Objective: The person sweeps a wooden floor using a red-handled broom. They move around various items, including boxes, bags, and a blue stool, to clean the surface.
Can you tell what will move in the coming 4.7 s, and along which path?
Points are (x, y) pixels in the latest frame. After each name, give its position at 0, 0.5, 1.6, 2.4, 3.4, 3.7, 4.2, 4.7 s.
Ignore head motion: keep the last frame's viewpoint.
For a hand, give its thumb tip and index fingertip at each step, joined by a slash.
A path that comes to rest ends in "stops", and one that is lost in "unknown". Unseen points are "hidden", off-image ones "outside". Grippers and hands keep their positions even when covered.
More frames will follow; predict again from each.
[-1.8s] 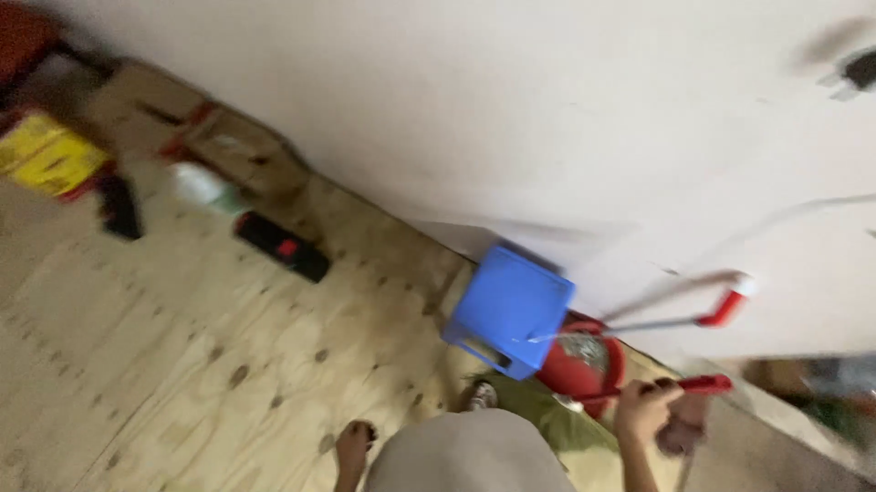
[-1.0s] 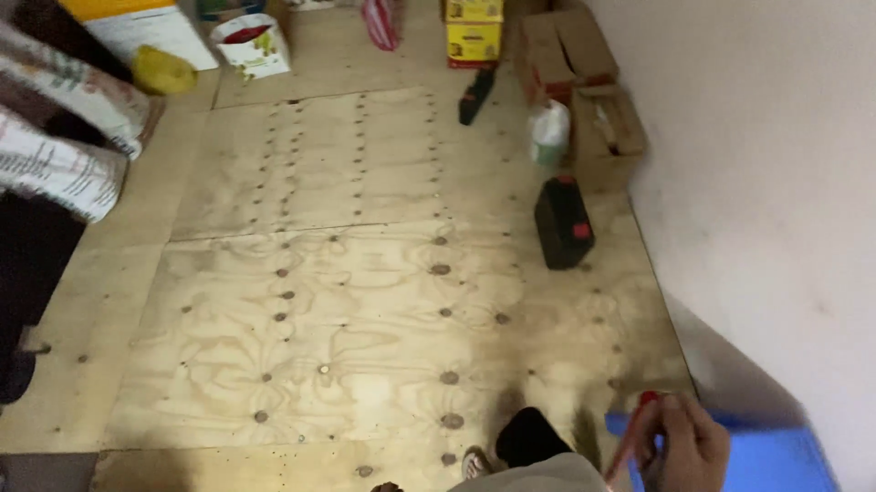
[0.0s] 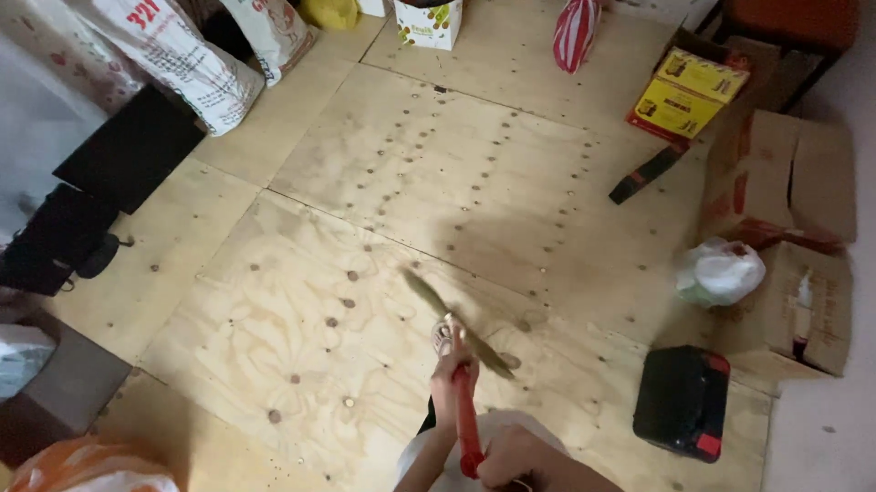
red-handled straw broom: (456, 358) (425, 173) outside outside outside outside outside outside
left hand: (469, 362)/(473, 368) (445, 220)/(433, 227) outside outside outside outside outside outside
right hand: outside/(522, 482) (467, 110)/(485, 149) outside outside outside outside outside outside

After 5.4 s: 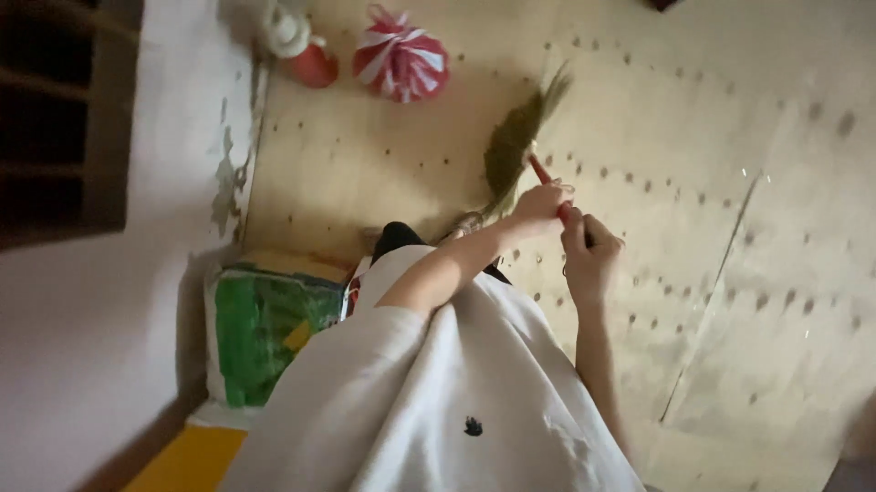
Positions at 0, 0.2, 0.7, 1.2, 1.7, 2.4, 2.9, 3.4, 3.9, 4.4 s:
red-handled straw broom: (541, 174) (532, 177) (447, 196) (600, 126) outside outside outside outside outside outside
left hand: (567, 210)/(566, 209) (554, 233)/(559, 230) (500, 242)/(486, 239) (601, 179)/(591, 181) outside outside outside outside outside (542, 2)/(554, 3)
right hand: (574, 214)/(567, 248) (597, 247)/(594, 287) (544, 246)/(535, 265) (589, 197)/(602, 232) outside/(482, 30) outside outside outside outside outside

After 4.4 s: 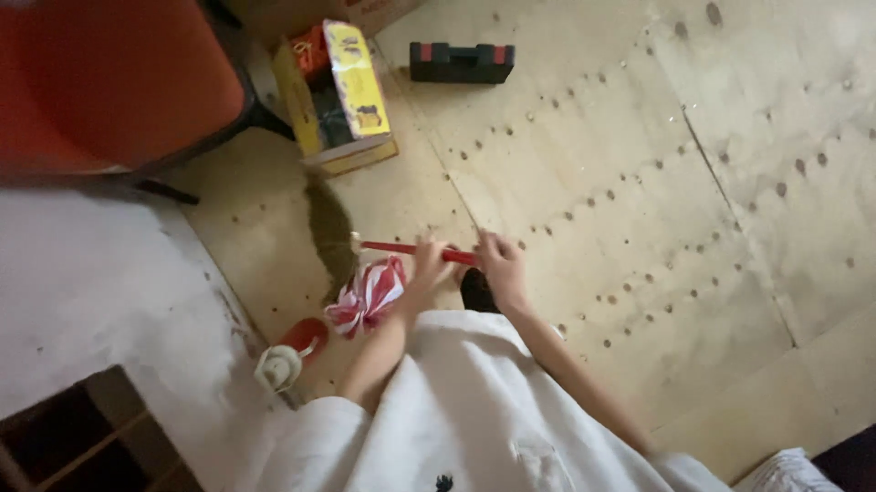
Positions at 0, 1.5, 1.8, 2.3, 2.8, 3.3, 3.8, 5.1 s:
red-handled straw broom: (385, 246) (557, 76) (614, 100) (596, 162) (623, 275) (594, 333) (726, 156) (783, 270)
left hand: (453, 256)/(461, 249) (575, 157)/(579, 158) (572, 192)/(583, 194) (551, 244)/(561, 247) (554, 344)/(557, 344) (515, 350)/(522, 347) (637, 200)/(636, 203) (674, 286)/(672, 287)
right hand: (484, 232)/(479, 246) (657, 85)/(626, 108) (642, 140)/(601, 157) (570, 224)/(563, 231) (652, 375)/(651, 364) (644, 325)/(622, 322) (725, 178)/(703, 180) (793, 322)/(767, 321)

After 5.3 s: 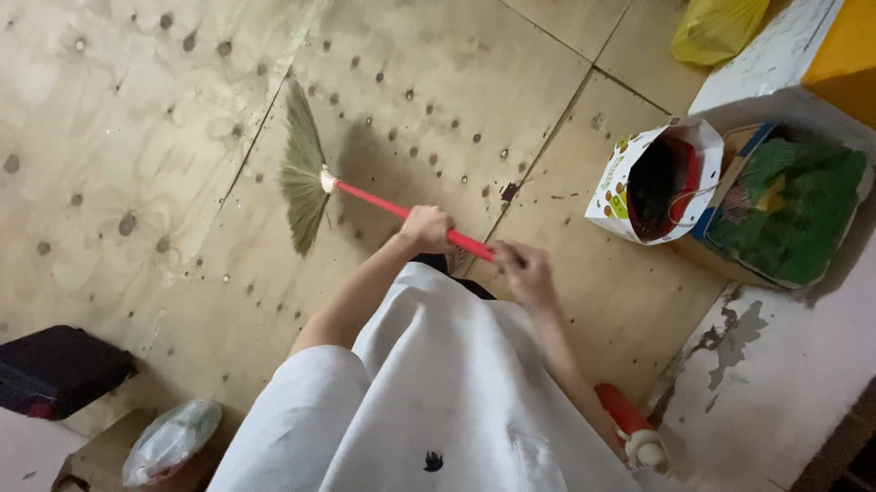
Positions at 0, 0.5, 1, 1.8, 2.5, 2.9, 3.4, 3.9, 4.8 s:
red-handled straw broom: (367, 197) (606, 114) (468, 21) outside outside outside outside outside outside
left hand: (454, 249)/(447, 237) (643, 223)/(642, 220) (490, 108)/(495, 104) (614, 27)/(609, 19) outside outside outside outside outside
right hand: (496, 248)/(494, 262) (701, 227)/(680, 246) (506, 39)/(497, 58) outside outside outside outside outside outside

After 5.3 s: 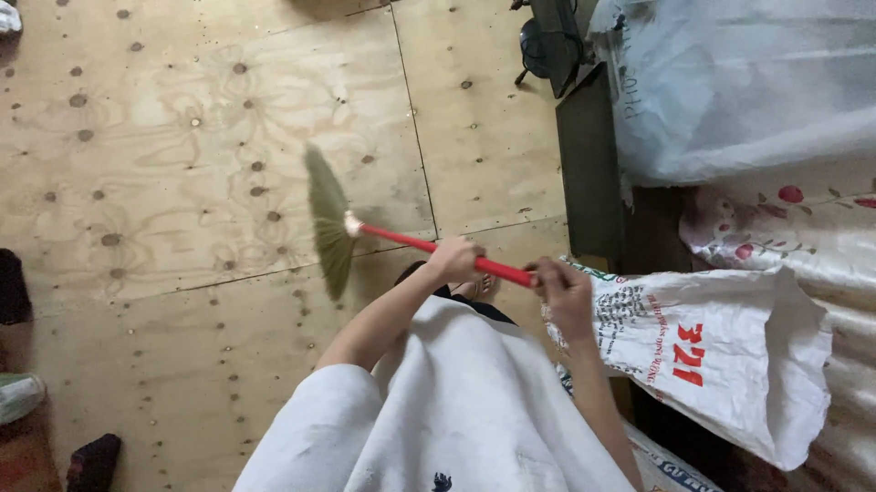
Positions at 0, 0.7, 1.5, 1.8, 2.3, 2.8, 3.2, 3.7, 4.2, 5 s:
red-handled straw broom: (391, 236) (463, 138) (281, 74) outside outside outside outside outside (111, 39) (271, 308)
left hand: (481, 276)/(481, 263) (515, 197)/(513, 189) (397, 89)/(396, 90) outside (357, 42)/(361, 34) outside outside outside (232, 30)/(232, 29) (285, 243)/(288, 247)
right hand: (537, 260)/(528, 279) (483, 174)/(478, 197) outside/(395, 20) outside outside outside outside outside outside (150, 250)/(169, 235)

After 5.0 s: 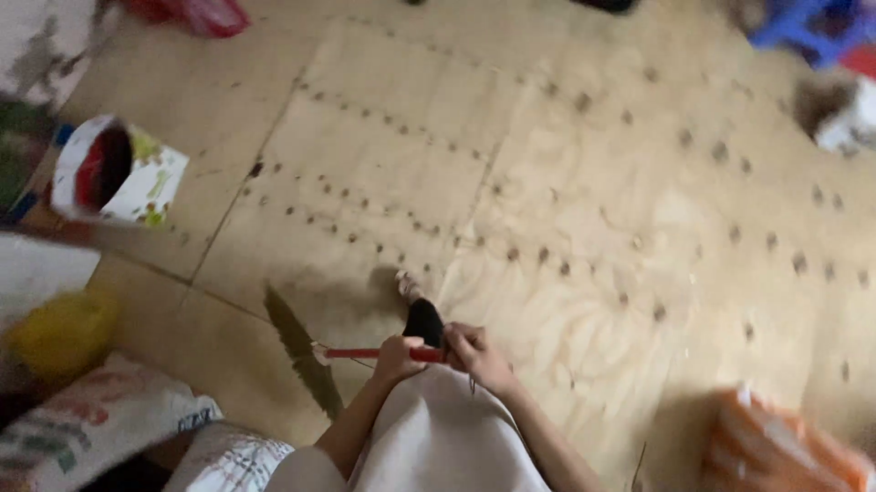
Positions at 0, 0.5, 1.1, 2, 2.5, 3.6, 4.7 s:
red-handled straw broom: (353, 353) (251, 288) (212, 148) outside outside (402, 24) outside
left hand: (424, 359)/(419, 358) (331, 287)/(332, 283) (277, 172)/(270, 174) (234, 45)/(230, 38) (292, 29)/(297, 35) (429, 84)/(430, 83) outside
right hand: (449, 325)/(448, 354) (255, 224)/(276, 246) (201, 56)/(219, 70) outside outside (438, 26)/(425, 39) outside

